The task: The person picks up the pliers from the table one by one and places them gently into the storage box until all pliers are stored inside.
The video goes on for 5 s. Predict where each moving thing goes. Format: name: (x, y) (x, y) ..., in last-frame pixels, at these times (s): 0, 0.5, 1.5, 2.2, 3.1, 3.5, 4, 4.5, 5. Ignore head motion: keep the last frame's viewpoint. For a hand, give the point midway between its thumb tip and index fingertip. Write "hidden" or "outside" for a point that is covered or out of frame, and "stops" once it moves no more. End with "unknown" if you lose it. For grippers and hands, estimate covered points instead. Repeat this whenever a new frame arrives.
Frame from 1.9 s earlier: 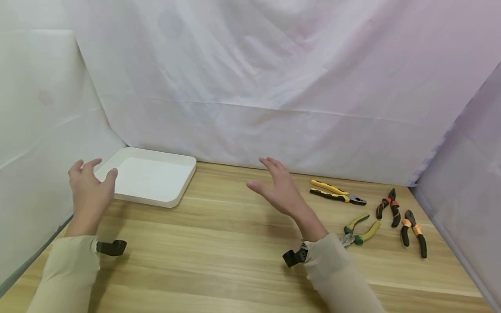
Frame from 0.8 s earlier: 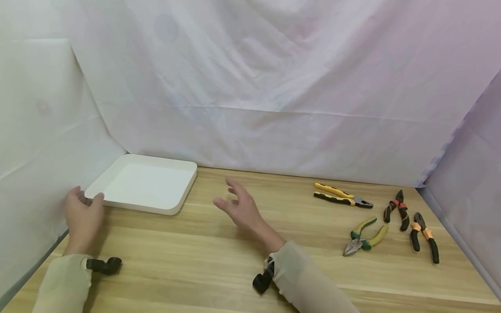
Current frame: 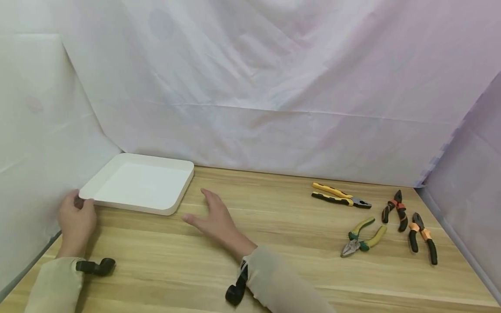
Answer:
white rectangular plastic tray: (139, 183) (143, 182) (145, 185) (149, 186) (161, 186) (169, 186) (182, 186) (193, 188) (204, 189)
left hand: (76, 196) (81, 196) (88, 196) (99, 193) (117, 195) (126, 194) (139, 194) (151, 194) (164, 196)
right hand: (192, 201) (184, 194) (182, 192) (185, 194) (199, 196) (207, 197) (220, 199) (231, 200) (244, 202)

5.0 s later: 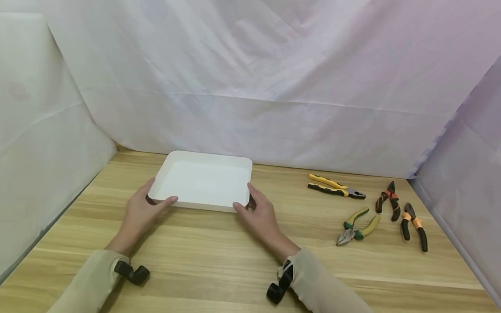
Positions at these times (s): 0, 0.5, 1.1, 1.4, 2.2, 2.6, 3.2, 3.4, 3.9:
white rectangular plastic tray: (201, 181) (215, 181) (233, 181) (241, 181) (255, 180) (260, 181) stops
left hand: (161, 188) (178, 188) (197, 189) (207, 188) (221, 188) (227, 187) (229, 183) stops
right hand: (241, 194) (255, 195) (274, 195) (282, 195) (294, 194) (298, 194) (297, 193) (299, 192) (305, 190)

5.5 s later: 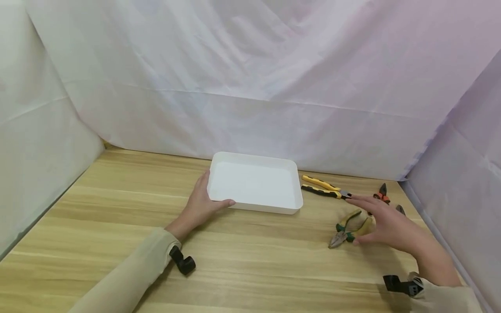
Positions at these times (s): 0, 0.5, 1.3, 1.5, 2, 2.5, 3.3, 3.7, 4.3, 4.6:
right hand: (351, 223) (345, 230) (339, 236) (339, 235) (340, 234) (339, 233) (338, 232) stops

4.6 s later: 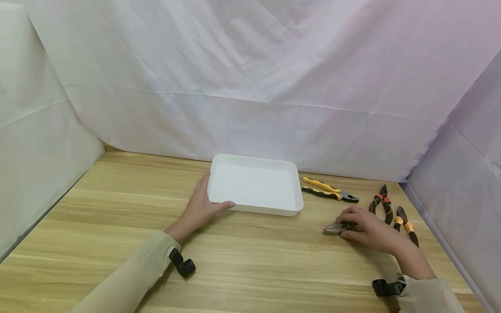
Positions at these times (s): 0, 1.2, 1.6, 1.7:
pliers with green and yellow handles: (342, 227) (342, 219) (333, 205) (332, 205)
right hand: (340, 231) (340, 224) (333, 208) (332, 207)

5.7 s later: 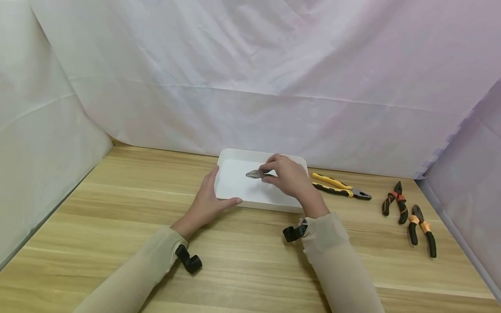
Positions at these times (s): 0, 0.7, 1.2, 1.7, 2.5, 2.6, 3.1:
right hand: (262, 177) (258, 181) (259, 182) (258, 183) (264, 184) (266, 184) (272, 182)

